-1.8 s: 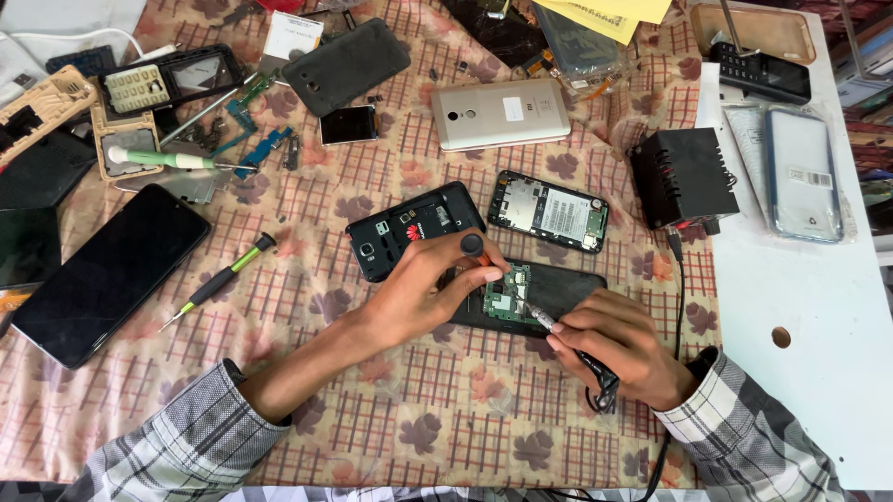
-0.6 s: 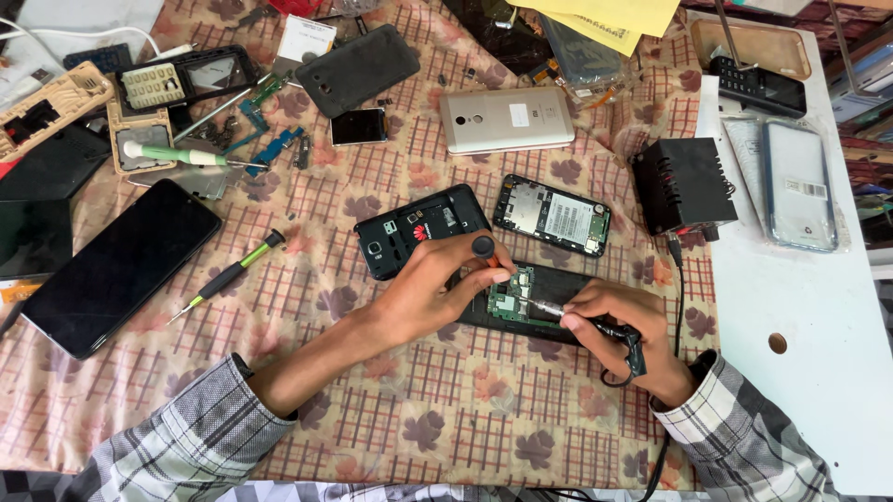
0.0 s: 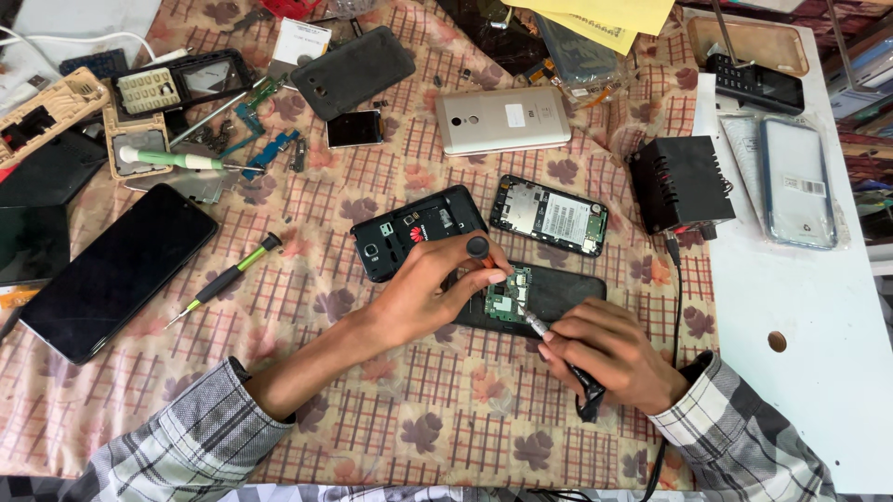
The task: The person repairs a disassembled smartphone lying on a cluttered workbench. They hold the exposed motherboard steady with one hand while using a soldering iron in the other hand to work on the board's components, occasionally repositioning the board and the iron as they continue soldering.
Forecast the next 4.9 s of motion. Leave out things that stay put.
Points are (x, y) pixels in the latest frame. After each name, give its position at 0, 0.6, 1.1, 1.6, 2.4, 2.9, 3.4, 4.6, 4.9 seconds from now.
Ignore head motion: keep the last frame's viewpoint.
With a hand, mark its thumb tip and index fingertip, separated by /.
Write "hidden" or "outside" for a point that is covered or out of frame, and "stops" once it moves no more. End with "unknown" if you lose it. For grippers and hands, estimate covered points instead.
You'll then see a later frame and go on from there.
black corded soldering iron: (561, 351) (582, 324) (584, 319) (585, 312) (581, 329) (585, 317) stops
right hand: (550, 351)/(560, 348) (563, 323)/(573, 321) (567, 312)/(572, 318) (570, 307)/(573, 316) (556, 327)/(569, 327) (570, 315)/(577, 319) stops

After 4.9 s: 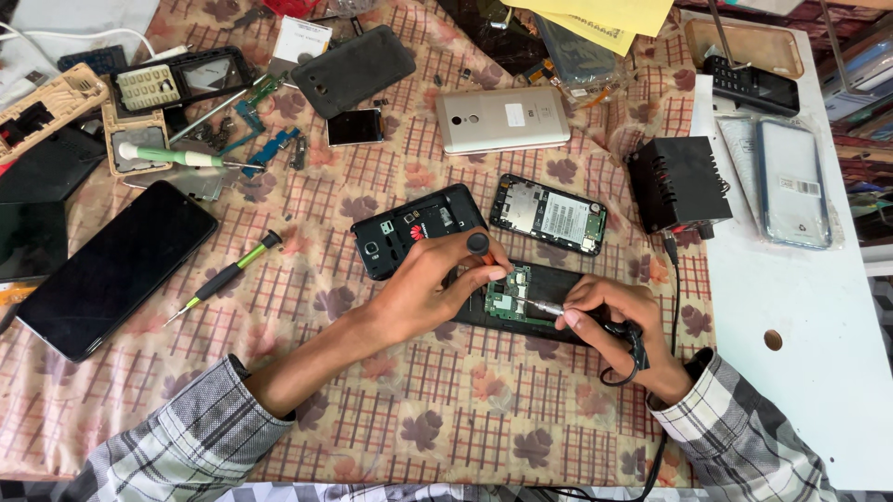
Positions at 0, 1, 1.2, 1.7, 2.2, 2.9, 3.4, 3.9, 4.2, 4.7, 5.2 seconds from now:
orange screwdriver with black cap: (487, 257) (487, 256) (488, 258) (486, 258) (488, 256) (486, 247) (195, 187) (114, 229) (117, 235) (111, 235) (106, 222)
large black smartphone: (117, 271) (117, 271) (117, 271) (117, 271) (117, 271) (117, 271) (117, 271) (132, 256) (138, 259) (138, 267) (144, 265)
left hand: (500, 277)/(502, 266) (500, 278)/(503, 266) (499, 277)/(502, 266) (499, 277)/(502, 266) (500, 276)/(501, 264) (501, 264)/(504, 255) (227, 226)/(194, 177) (168, 287)/(107, 223) (173, 286)/(103, 221) (178, 296)/(122, 243) (183, 291)/(100, 215)
right hand: (570, 312)/(576, 318) (578, 309)/(578, 302) (574, 310)/(581, 300) (567, 314)/(570, 308) stops

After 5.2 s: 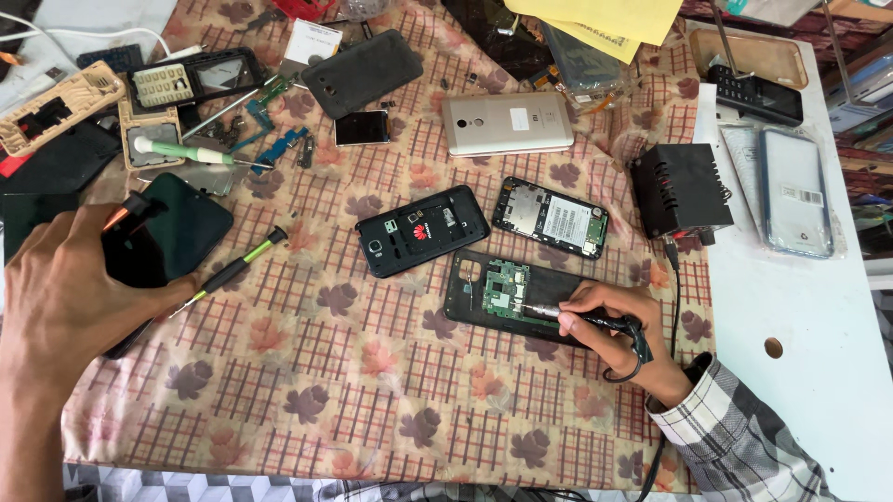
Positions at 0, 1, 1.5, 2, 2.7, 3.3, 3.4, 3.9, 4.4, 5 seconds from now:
black corded soldering iron: (580, 317) (573, 311) (574, 314) (576, 318) (578, 323) (576, 327) stops
orange screwdriver with black cap: (117, 216) (487, 281) (507, 243) (487, 244) (483, 252) (474, 260) stops
large black smartphone: (152, 259) (134, 271) stops
left hand: (189, 287)/(111, 209) (496, 304)/(495, 291) (518, 256)/(520, 252) (499, 256)/(503, 262) (500, 265)/(502, 263) (490, 271)/(492, 267) stops
right hand: (566, 317)/(566, 315) (559, 312)/(561, 313) (553, 314)/(556, 315) (557, 321)/(557, 317) (561, 323)/(563, 320) (558, 326)/(561, 326) (558, 327)/(559, 325) (550, 340)/(558, 337) (554, 340)/(561, 337) (556, 333)/(558, 332)

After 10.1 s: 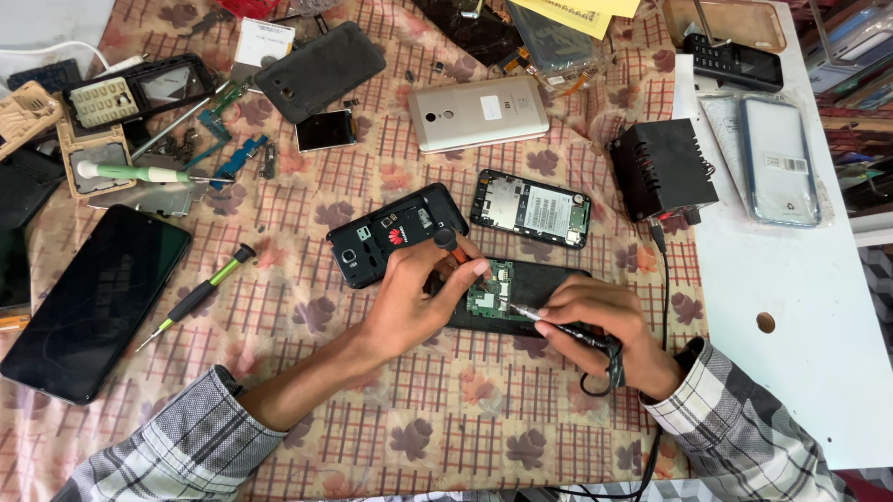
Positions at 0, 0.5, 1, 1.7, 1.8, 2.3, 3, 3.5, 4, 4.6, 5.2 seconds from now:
right hand: (541, 332)/(546, 324) (537, 334)/(543, 328) (536, 336)/(545, 315) (556, 322)/(558, 310) (555, 322)/(556, 312) (557, 318)/(560, 309) (549, 319)/(558, 311) stops

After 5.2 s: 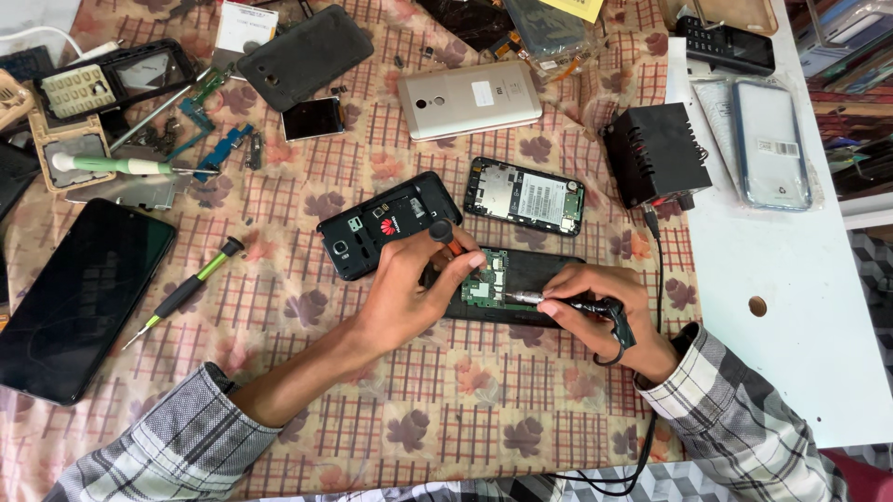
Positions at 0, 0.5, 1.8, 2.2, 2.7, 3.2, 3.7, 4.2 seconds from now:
black corded soldering iron: (561, 303) (562, 301) (558, 311) (550, 329) (547, 335) (560, 304) stops
right hand: (543, 306)/(554, 301) (547, 303)/(553, 303) (542, 315)/(548, 309) (531, 334)/(541, 327) (525, 339)/(538, 329) (540, 308)/(550, 300) stops

